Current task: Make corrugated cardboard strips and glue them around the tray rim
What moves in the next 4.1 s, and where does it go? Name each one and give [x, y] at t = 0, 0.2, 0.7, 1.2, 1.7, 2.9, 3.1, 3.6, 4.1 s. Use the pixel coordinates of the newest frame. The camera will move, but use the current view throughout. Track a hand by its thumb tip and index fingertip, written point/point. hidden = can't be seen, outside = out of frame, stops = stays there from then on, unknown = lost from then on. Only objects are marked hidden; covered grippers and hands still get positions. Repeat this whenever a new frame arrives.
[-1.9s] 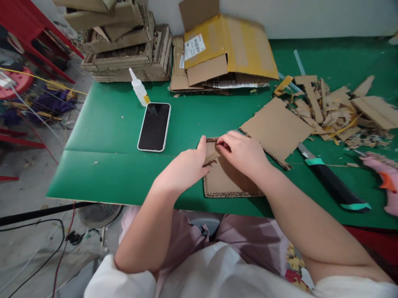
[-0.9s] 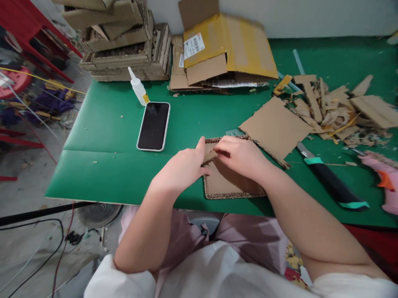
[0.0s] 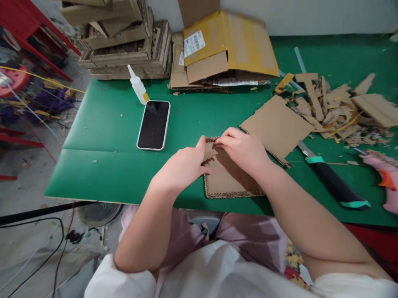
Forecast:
square cardboard tray: [233, 169] [233, 169] [233, 169] [233, 169] [233, 169] [232, 168] [230, 169] [250, 90] [256, 90]
narrow corrugated cardboard strip: [209, 155] [209, 154] [209, 154] [209, 155] [208, 155] [204, 153] [202, 143] [167, 121] hidden
left hand: [208, 169]/[204, 138] [208, 169]/[203, 138] [208, 169]/[203, 138] [208, 169]/[203, 137] [207, 170]/[203, 138] [210, 159]/[203, 138] [202, 151]/[198, 150] [179, 116]/[180, 106] unknown
right hand: [220, 142]/[217, 146] [219, 141]/[217, 143] [224, 137]/[224, 141] [222, 141]/[223, 145] [219, 144]/[218, 148] [225, 138]/[224, 139] [230, 139]/[230, 140] [274, 107]/[277, 88] [276, 106]/[277, 91]

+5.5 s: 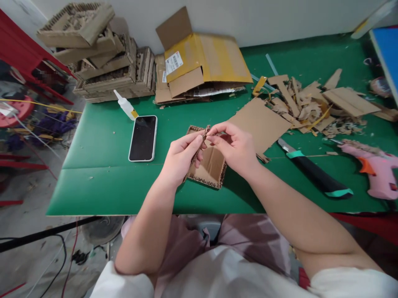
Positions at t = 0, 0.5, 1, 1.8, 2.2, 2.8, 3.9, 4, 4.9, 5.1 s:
narrow corrugated cardboard strip: [204, 137] [207, 134] [208, 133] [198, 129] [205, 116] [190, 125] [190, 127] [191, 128] [193, 120] [192, 119]
left hand: [204, 136]/[210, 136] [206, 138]/[210, 129] [211, 137]/[211, 132] [198, 135]/[203, 125] [207, 142]/[214, 133] [203, 135]/[206, 133] [207, 143]/[211, 126] [206, 142]/[212, 127] [206, 144]/[214, 145] [205, 143]/[215, 138]
right hand: [207, 136]/[206, 137] [203, 137]/[208, 134] [206, 138]/[211, 140] [211, 139]/[214, 133] [211, 135]/[211, 135] [212, 134]/[209, 135] [214, 138]/[206, 143] stops

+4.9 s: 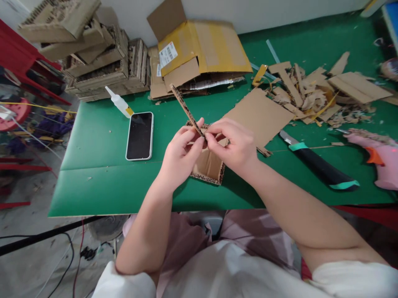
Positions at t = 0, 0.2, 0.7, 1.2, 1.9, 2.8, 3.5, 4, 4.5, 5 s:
left hand: [203, 139]/[211, 140] [202, 138]/[212, 132] [200, 137]/[209, 129] [200, 137]/[208, 131] [201, 135]/[208, 131] [203, 138]/[209, 134] [203, 138]/[204, 121] [204, 140]/[208, 122] [201, 140]/[205, 124] [204, 140]/[208, 128]
right hand: [208, 133]/[206, 140] [208, 134]/[203, 138] [207, 134]/[201, 135] [207, 134]/[202, 136] [207, 135]/[200, 136] [208, 134]/[204, 139] [208, 133]/[205, 139] [210, 135]/[207, 140] [206, 134]/[199, 135] [209, 134]/[204, 137]

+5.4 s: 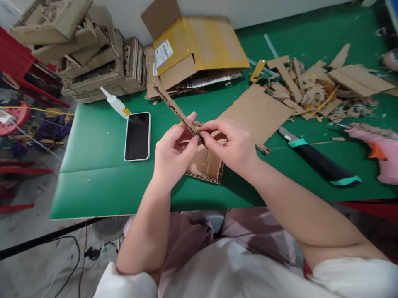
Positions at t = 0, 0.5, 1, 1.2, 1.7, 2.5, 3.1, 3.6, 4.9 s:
narrow corrugated cardboard strip: [179, 113] [182, 117] [193, 132] [193, 119] [168, 114] [169, 115] [170, 114] [180, 116] [169, 107]
left hand: [198, 137]/[202, 121] [197, 134]/[198, 118] [185, 133]/[194, 116] [185, 128]/[176, 110] [181, 122]/[180, 118] [182, 124]/[178, 120] [183, 123]/[179, 122] [190, 124]/[190, 121] [186, 124]/[179, 116]
right hand: [203, 133]/[197, 134] [202, 135]/[197, 135] [201, 159]/[195, 134] [210, 143]/[196, 132] [196, 148]/[187, 133] [198, 144]/[194, 143] [199, 142]/[195, 143] [202, 142]/[200, 146] [199, 140]/[194, 141]

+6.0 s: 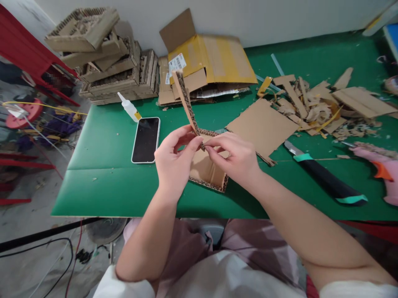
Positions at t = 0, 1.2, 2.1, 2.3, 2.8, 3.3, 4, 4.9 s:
narrow corrugated cardboard strip: [190, 113] [188, 113] [190, 117] [189, 117] [196, 122] [197, 123] [192, 119] [195, 117]
left hand: [201, 137]/[195, 127] [200, 134]/[195, 124] [201, 131]/[198, 125] [200, 132]/[197, 126] [205, 134]/[202, 128] [206, 135]/[205, 130] [203, 134]/[199, 128] [205, 136]/[200, 128]

